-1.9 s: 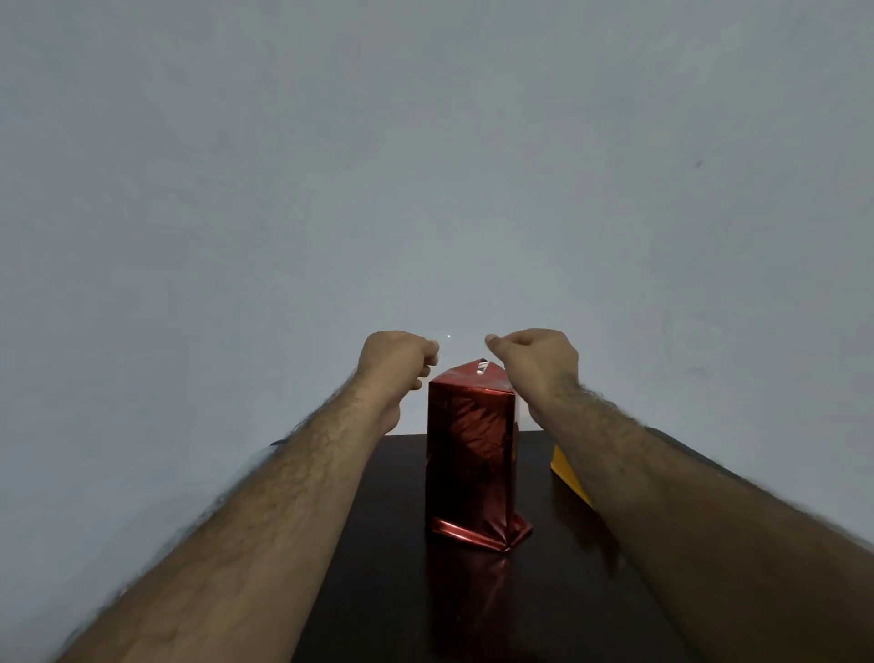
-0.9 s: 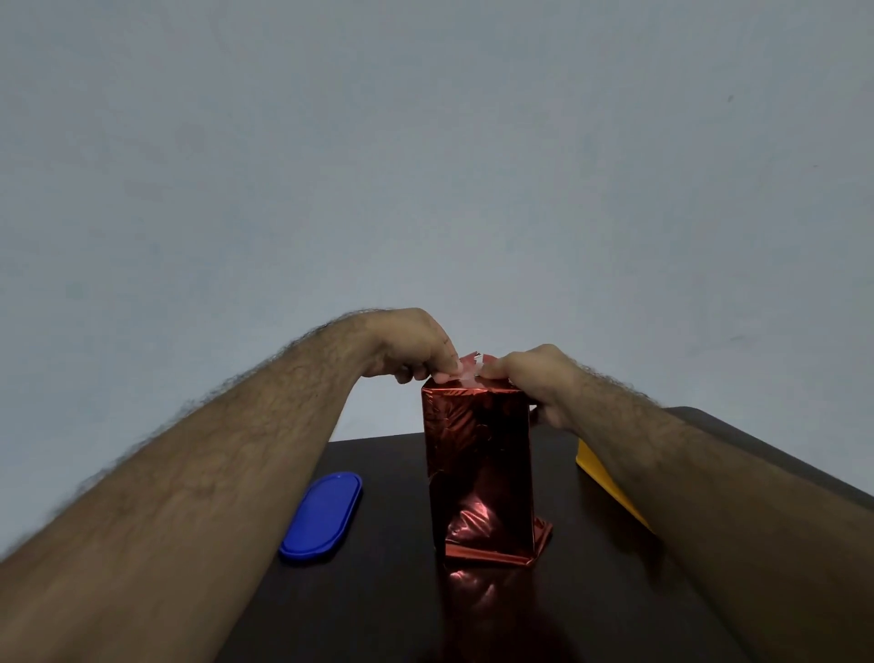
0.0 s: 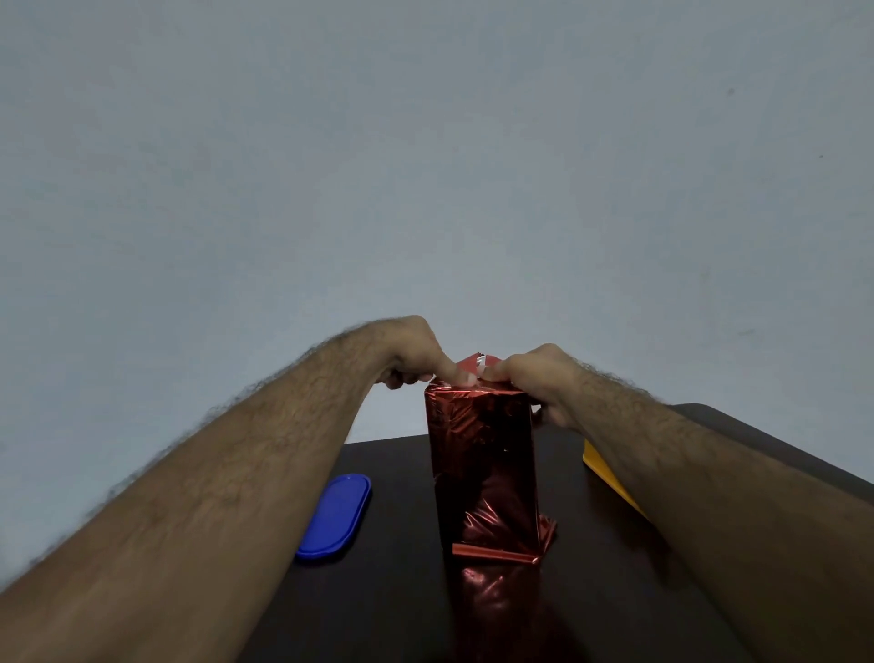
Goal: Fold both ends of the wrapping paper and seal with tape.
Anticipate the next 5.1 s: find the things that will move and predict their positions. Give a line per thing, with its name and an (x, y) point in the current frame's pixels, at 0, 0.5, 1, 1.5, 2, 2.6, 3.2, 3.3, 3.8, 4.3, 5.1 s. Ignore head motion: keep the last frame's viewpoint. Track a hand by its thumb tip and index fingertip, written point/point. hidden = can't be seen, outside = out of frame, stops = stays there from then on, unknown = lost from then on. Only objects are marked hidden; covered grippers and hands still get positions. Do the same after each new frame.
box wrapped in red foil paper: (483, 466) (483, 468) (475, 489) (460, 472) (466, 458) stops
left hand: (474, 385)/(436, 377) (462, 379)/(434, 375) (523, 429)/(466, 390) (440, 397)/(440, 386) (448, 359)/(448, 370) (442, 361)/(449, 370) (444, 347)/(438, 361) (445, 358)/(440, 368) (441, 367)/(452, 363) (444, 371)/(452, 366) (448, 365)/(456, 375)
right hand: (477, 376)/(498, 376) (479, 380)/(501, 378) (491, 330)/(496, 376) (469, 429)/(454, 381) (456, 360)/(469, 366) (461, 338)/(466, 351) (479, 357)/(480, 360) (480, 355)/(480, 358) (473, 354)/(470, 359) (473, 356)/(466, 360) (470, 358)/(485, 360)

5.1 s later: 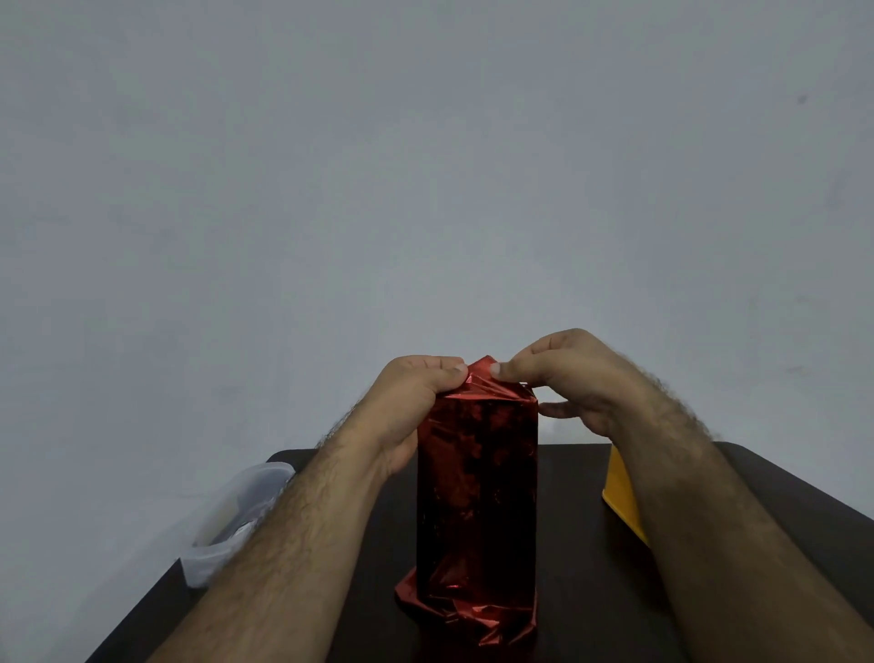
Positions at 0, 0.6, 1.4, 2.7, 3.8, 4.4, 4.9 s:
box wrapped in red foil paper: (478, 499) (483, 500) (499, 503) (512, 513) (510, 514) stops
piece of clear tape: hidden hidden hidden hidden hidden (730, 514) (748, 575)
left hand: (463, 375)/(472, 386) (467, 379)/(479, 391) (478, 378)/(465, 375) (503, 396)/(519, 383) (503, 393)/(510, 395) (495, 391)/(504, 391) (497, 391)/(504, 390)
right hand: (491, 369)/(508, 373) (489, 367)/(495, 379) (508, 399)/(505, 380) (533, 408)/(528, 391) (733, 523)/(745, 510) (769, 532)/(766, 523) (748, 589)/(770, 587)

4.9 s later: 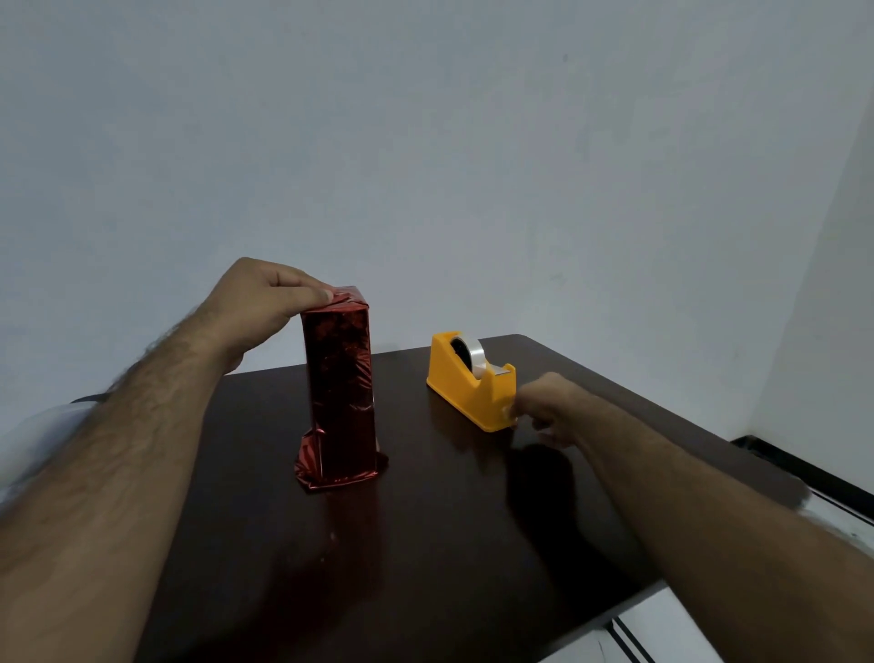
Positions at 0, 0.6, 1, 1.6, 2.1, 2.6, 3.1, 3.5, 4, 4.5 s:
box wrapped in red foil paper: (340, 391) (343, 397) (340, 394) (336, 392) (339, 395) (342, 395) (340, 394) (342, 393) (347, 393) (284, 328)
piece of clear tape: (511, 407) (375, 254) (351, 281) (340, 297) (349, 303) hidden hidden hidden hidden hidden
left hand: (326, 294)/(332, 293) (331, 298)/(336, 298) (331, 295)/(337, 296) (335, 291)/(341, 290) (337, 292)/(339, 292) (328, 299)/(333, 297) (326, 298)/(333, 295) (323, 295)/(334, 295) (376, 342)/(339, 296) (310, 394)/(368, 337)
right hand: (510, 416)/(522, 412) (388, 249)/(384, 247) (368, 281)/(366, 279) (365, 291)/(369, 282) (353, 289)/(376, 264) (321, 291)/(375, 305) (344, 267)/(369, 283) (374, 287)/(369, 305) (385, 294)/(371, 293) (377, 294)/(366, 325)

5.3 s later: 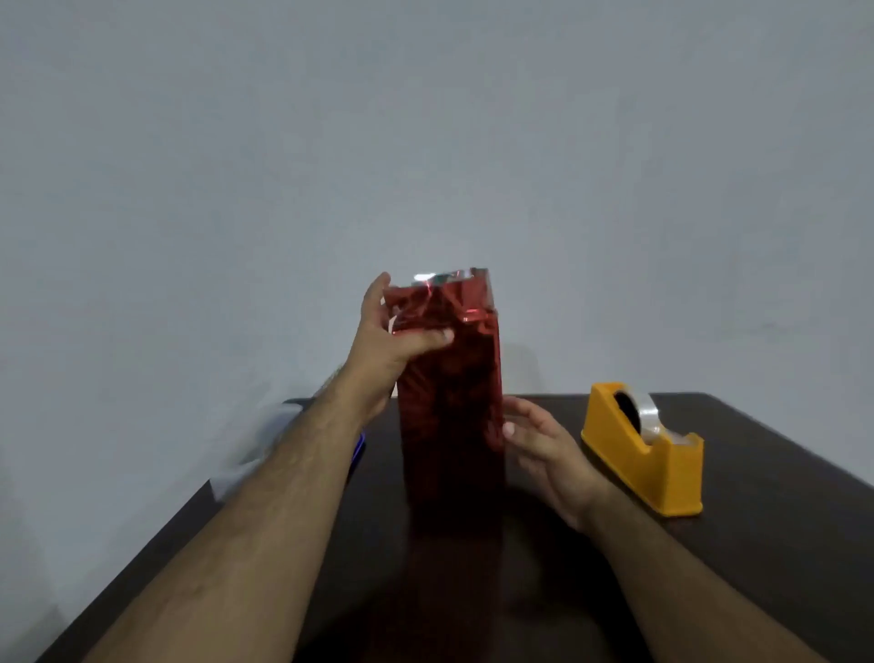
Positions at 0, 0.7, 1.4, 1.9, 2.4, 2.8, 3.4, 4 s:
box wrapped in red foil paper: (449, 392) (476, 402) (517, 403) (494, 394) (496, 395) (485, 397) (473, 397) (490, 389)
left hand: (459, 349)/(397, 283) (490, 359)/(407, 278) (534, 375)/(439, 258) (505, 343)/(420, 283) (471, 386)/(431, 269) (463, 335)/(418, 272) (468, 376)/(428, 273) (489, 369)/(425, 251)
right hand: (496, 427)/(498, 403) (459, 296)/(467, 306) (494, 282)/(497, 292) (487, 311)/(500, 307) (490, 301)/(498, 292) (505, 317)/(511, 318) (507, 313)/(512, 314) (461, 287)/(468, 297)

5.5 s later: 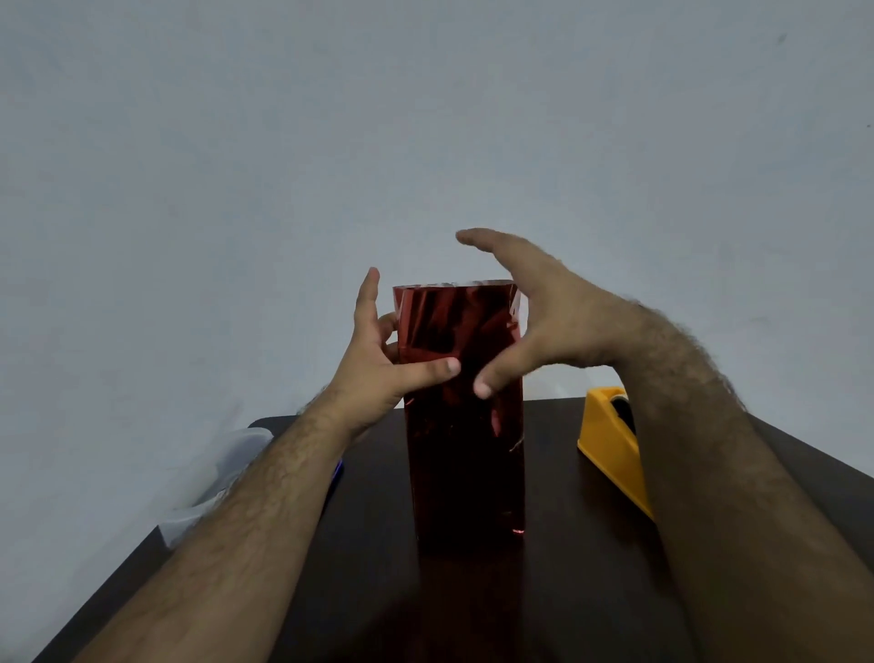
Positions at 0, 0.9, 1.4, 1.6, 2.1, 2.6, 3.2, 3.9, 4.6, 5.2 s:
box wrapped in red foil paper: (464, 417) (430, 382) (438, 386) (444, 389) (466, 420) (466, 424) (483, 420) (469, 426) (472, 423) (480, 419)
left hand: (454, 370)/(375, 269) (417, 316)/(308, 264) (428, 326)/(324, 254) (435, 329)/(334, 256) (471, 365)/(375, 277) (466, 358)/(377, 239) (429, 317)/(400, 268) (452, 358)/(461, 338) (525, 374)/(401, 275) (416, 328)/(428, 339)
right hand: (475, 390)/(461, 242) (483, 400)/(456, 360) (493, 383)/(474, 362) (497, 382)/(474, 324) (491, 305)/(494, 309) (464, 356)/(455, 295) (489, 315)/(499, 316) (506, 306)/(498, 315) (463, 354)/(521, 212) (488, 324)/(485, 308)

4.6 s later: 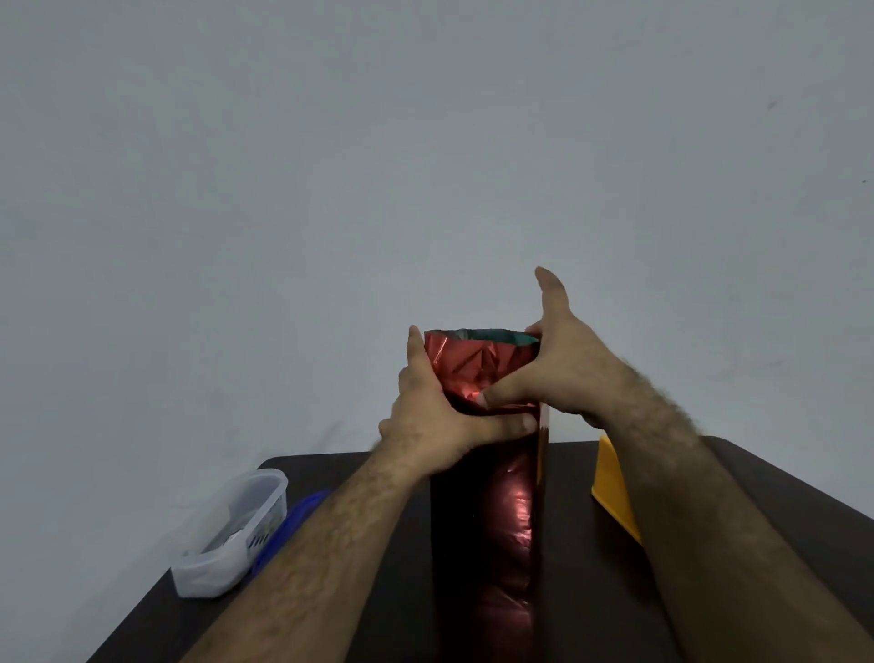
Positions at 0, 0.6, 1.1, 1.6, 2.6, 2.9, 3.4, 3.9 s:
left hand: (539, 424)/(418, 323) (432, 374)/(443, 385) (477, 392)/(474, 384) (494, 397)/(488, 379) (480, 379)/(472, 389) (477, 387)/(467, 366) (490, 388)/(480, 381) (491, 395)/(471, 386)
right hand: (478, 403)/(533, 267) (502, 374)/(499, 358) (526, 422)/(513, 408) (506, 359)/(503, 358) (508, 410)/(512, 413) (507, 416)/(512, 414) (498, 394)/(496, 396) (569, 352)/(570, 338)

